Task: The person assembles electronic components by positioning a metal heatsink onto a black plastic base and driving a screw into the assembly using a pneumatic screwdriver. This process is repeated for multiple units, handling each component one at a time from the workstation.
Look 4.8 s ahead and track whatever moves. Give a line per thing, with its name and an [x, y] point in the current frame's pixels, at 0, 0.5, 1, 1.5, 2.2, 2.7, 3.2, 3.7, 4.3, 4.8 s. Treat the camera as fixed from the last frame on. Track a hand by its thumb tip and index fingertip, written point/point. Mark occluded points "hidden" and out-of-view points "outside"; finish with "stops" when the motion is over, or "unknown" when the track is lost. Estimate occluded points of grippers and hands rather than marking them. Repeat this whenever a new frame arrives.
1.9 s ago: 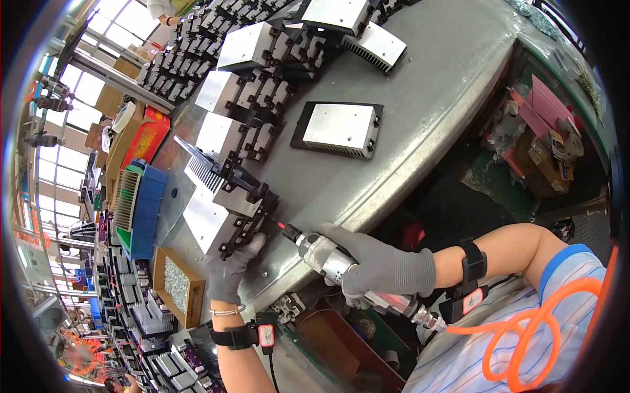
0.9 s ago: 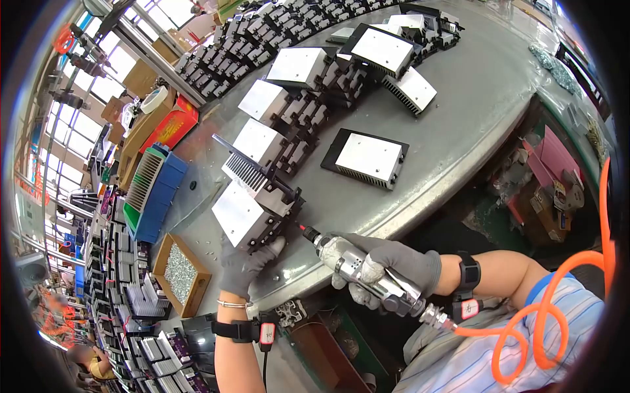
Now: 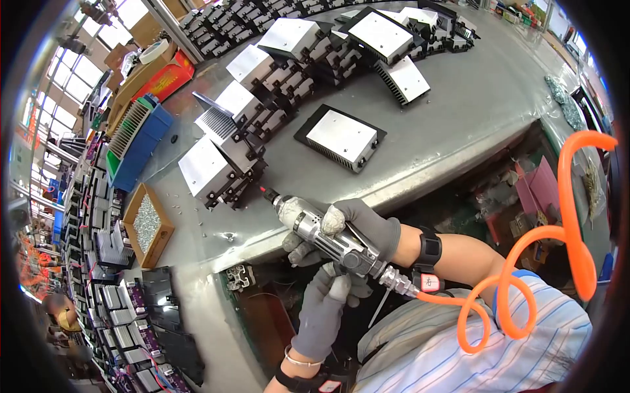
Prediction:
silver pneumatic screwdriver with orange hose: [337, 243] [337, 234] [323, 231] [322, 225] [324, 229] [323, 227] [407, 194] [408, 182] [417, 179] [380, 244]
finned metal heatsink on black base: [228, 131] [228, 131] [228, 131] [228, 131] [228, 131] [228, 131] [228, 131] [213, 124] [209, 138] [198, 141]
left hand: [344, 274]/[355, 273] [347, 271]/[328, 268] [240, 208]/[226, 191] [240, 206]/[226, 190] [241, 204]/[229, 184] [236, 210]/[225, 185] [194, 199]/[159, 161] [231, 141]/[183, 89] [198, 161]/[197, 104] [205, 235]/[198, 230]
right hand: [327, 227]/[292, 223] [326, 223]/[295, 228] [319, 243]/[287, 214] [315, 229]/[291, 212] [312, 227]/[290, 211] [312, 227]/[288, 212] [397, 192]/[363, 176] [405, 170]/[368, 164] [418, 169]/[367, 166] [386, 255]/[326, 221]

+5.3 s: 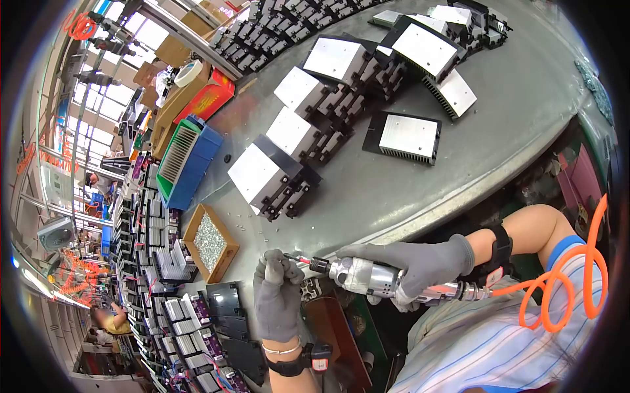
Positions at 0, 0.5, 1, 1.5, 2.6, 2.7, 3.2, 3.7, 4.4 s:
silver pneumatic screwdriver with orange hose: [389, 281] [377, 292] [382, 297] [377, 277] [356, 280] [357, 279] [419, 248] [444, 220] [491, 236]
finned metal heatsink on black base: [261, 174] [261, 174] [261, 174] [261, 174] [265, 176] [265, 175] [262, 173] [249, 144] [248, 143]
left hand: [268, 265]/[278, 256] [259, 266]/[274, 255] [267, 271]/[274, 273] [262, 240]/[233, 206] [283, 207]/[252, 153] [283, 206]/[251, 153] [292, 212]/[230, 154] [279, 187]/[274, 141] [430, 168]/[397, 125]
right hand: [400, 303]/[337, 258] [390, 312]/[330, 269] [400, 310]/[322, 291] [384, 302]/[329, 237] [346, 298]/[310, 241] [346, 295]/[310, 240] [416, 264]/[367, 209] [439, 227]/[399, 201] [493, 250]/[452, 206]

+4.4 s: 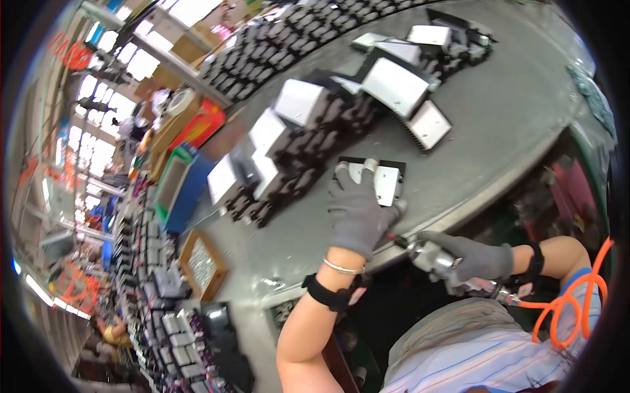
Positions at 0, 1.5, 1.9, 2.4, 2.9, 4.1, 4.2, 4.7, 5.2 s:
silver pneumatic screwdriver with orange hose: [455, 270] [401, 307] [422, 303] [450, 276] [442, 279] [439, 280] [439, 280] [469, 276] [525, 191]
finned metal heatsink on black base: [374, 184] [317, 225] [317, 225] [350, 226] [351, 225] [350, 225] [350, 225] [318, 251] [262, 262]
left hand: [397, 203]/[364, 162] [295, 280]/[314, 278] [313, 274]/[324, 267] [355, 243]/[332, 192] [368, 246]/[336, 194] [374, 246]/[339, 197] [374, 246]/[339, 197] [332, 267]/[296, 230] [274, 237]/[261, 222]
right hand: [453, 285]/[419, 239] [410, 322]/[362, 279] [428, 317]/[371, 287] [462, 294]/[413, 247] [443, 296]/[404, 254] [441, 295]/[401, 254] [442, 295]/[400, 254] [473, 290]/[434, 238] [532, 197]/[499, 161]

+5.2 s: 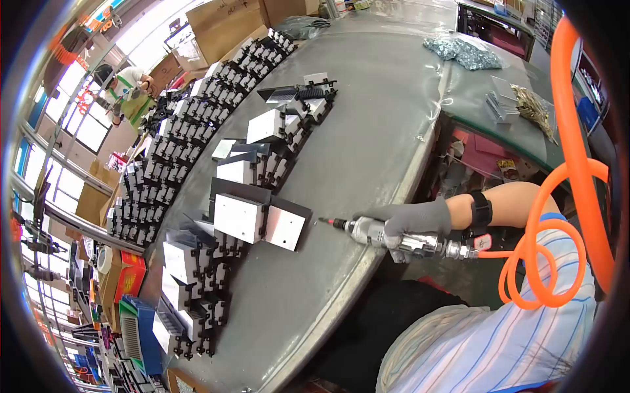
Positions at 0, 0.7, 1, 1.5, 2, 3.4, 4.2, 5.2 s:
silver pneumatic screwdriver with orange hose: [399, 239] [392, 313] [382, 322] [344, 350] [313, 374] [293, 378] [287, 381] [258, 364]
finned metal heatsink on black base: [226, 382] outside stops
left hand: [213, 368]/[201, 360] [284, 307]/[289, 290] [274, 320]/[287, 308] [256, 349]/[258, 341] [243, 379]/[241, 370] [237, 370]/[202, 356] [232, 368]/[215, 355] [206, 329]/[188, 322]
right hand: [404, 248]/[362, 223] [408, 326]/[344, 301] [396, 335]/[338, 311] [359, 361]/[302, 338] [323, 389]/[273, 369] [306, 390]/[258, 371] [292, 392]/[257, 374] [255, 372]/[229, 343]

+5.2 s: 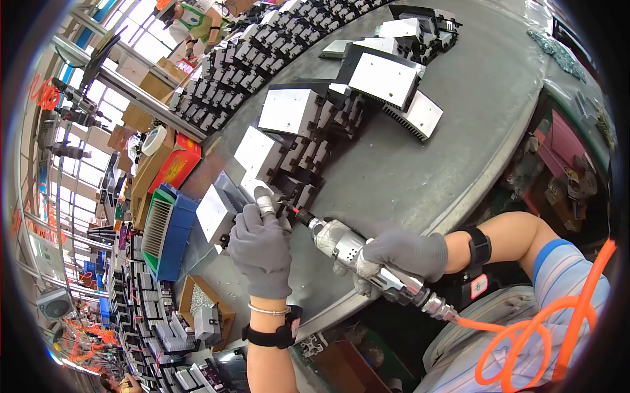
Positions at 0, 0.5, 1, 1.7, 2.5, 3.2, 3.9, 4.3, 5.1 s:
silver pneumatic screwdriver with orange hose: [369, 263] [384, 286] [399, 291] [394, 294] [389, 273] [367, 272] [377, 268] [381, 284] [395, 281]
left hand: [277, 218]/[258, 202] [260, 248]/[279, 239] [261, 256]/[287, 253] [255, 256]/[282, 251] [278, 236]/[237, 217] [278, 220]/[259, 194] [277, 236]/[254, 216] [260, 249]/[273, 235] [259, 300]/[250, 295]
right hand: [371, 271]/[325, 231] [404, 305]/[333, 269] [415, 307]/[343, 272] [411, 310]/[338, 275] [400, 284]/[339, 252] [368, 277]/[329, 236] [369, 268]/[334, 242] [394, 296]/[339, 277] [407, 291]/[352, 274]

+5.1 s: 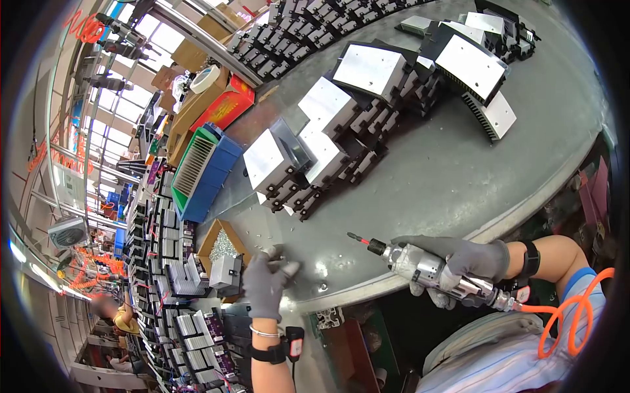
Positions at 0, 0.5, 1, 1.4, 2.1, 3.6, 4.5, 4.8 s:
silver pneumatic screwdriver with orange hose: [440, 275] [443, 294] [438, 294] [450, 298] [442, 293] [424, 248] [419, 250] [438, 259]
left hand: [288, 260]/[280, 252] [288, 257]/[283, 255] [308, 244]/[304, 239] [284, 254]/[289, 247] [324, 251]/[339, 253] [326, 170]/[319, 159] [334, 175]/[322, 159] [286, 228]/[277, 216]
right hand: [453, 289]/[397, 256] [451, 306]/[399, 276] [455, 302]/[398, 264] [458, 315]/[399, 286] [454, 310]/[389, 271] [430, 264]/[390, 205] [417, 254]/[381, 216] [445, 271]/[398, 238]

